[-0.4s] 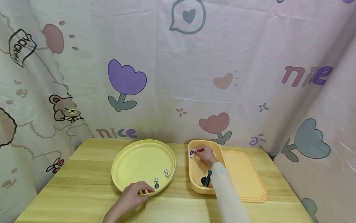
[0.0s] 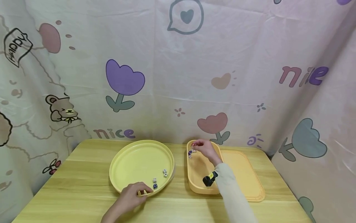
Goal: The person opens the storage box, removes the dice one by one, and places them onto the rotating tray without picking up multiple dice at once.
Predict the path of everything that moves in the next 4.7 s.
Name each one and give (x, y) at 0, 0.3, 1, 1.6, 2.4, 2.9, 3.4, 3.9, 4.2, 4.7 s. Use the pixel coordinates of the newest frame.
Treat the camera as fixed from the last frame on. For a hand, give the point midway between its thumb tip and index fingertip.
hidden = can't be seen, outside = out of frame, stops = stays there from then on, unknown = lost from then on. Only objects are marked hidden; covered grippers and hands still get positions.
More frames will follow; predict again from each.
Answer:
red die: (192, 146) (190, 145) (168, 167) (162, 174) (160, 179) stops
right hand: (189, 148) (186, 148) (163, 170) (157, 176) (159, 172) (174, 142) (185, 137) (186, 151) (187, 157) (187, 159)

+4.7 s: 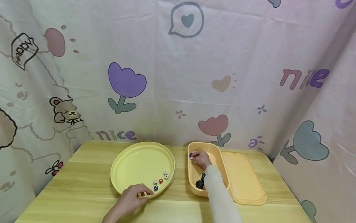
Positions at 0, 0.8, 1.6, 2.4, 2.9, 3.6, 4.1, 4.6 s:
white die: (191, 158) (191, 149) (174, 164) (164, 174) (164, 180) stops
right hand: (188, 161) (187, 152) (169, 167) (160, 177) (160, 175) (171, 152) (190, 146) (188, 158)

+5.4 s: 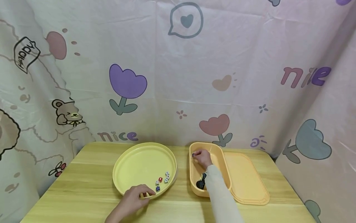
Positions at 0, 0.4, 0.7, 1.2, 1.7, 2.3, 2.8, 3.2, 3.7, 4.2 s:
blue die: (193, 155) (195, 153) (194, 150) (184, 165) (166, 178) (164, 179) (159, 184) stops
right hand: (190, 159) (192, 155) (191, 154) (179, 168) (162, 182) (159, 183) (162, 178) (173, 159) (191, 141) (195, 151)

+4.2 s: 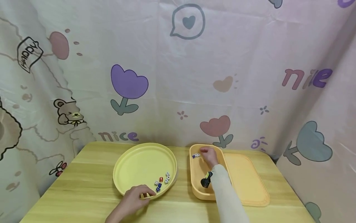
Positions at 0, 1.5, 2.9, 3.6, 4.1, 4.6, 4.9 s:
white die: (199, 155) (199, 150) (171, 175) (167, 178) (162, 182) stops
right hand: (196, 152) (195, 152) (167, 179) (162, 180) (169, 173) (186, 148) (194, 144)

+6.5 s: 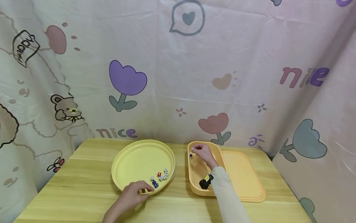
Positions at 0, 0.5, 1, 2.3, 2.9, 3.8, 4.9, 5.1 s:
white die: (193, 149) (188, 151) (172, 167) (156, 182) stops
right hand: (189, 151) (183, 154) (167, 170) (169, 166) (187, 137) (189, 157) (188, 152) (185, 153)

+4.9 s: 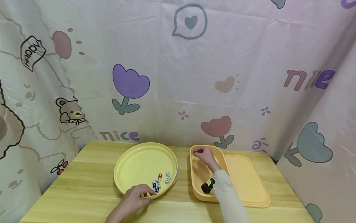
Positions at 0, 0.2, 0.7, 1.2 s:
blue die: (195, 152) (191, 153) (177, 165) hidden
right hand: (191, 155) (188, 156) (171, 169) unknown

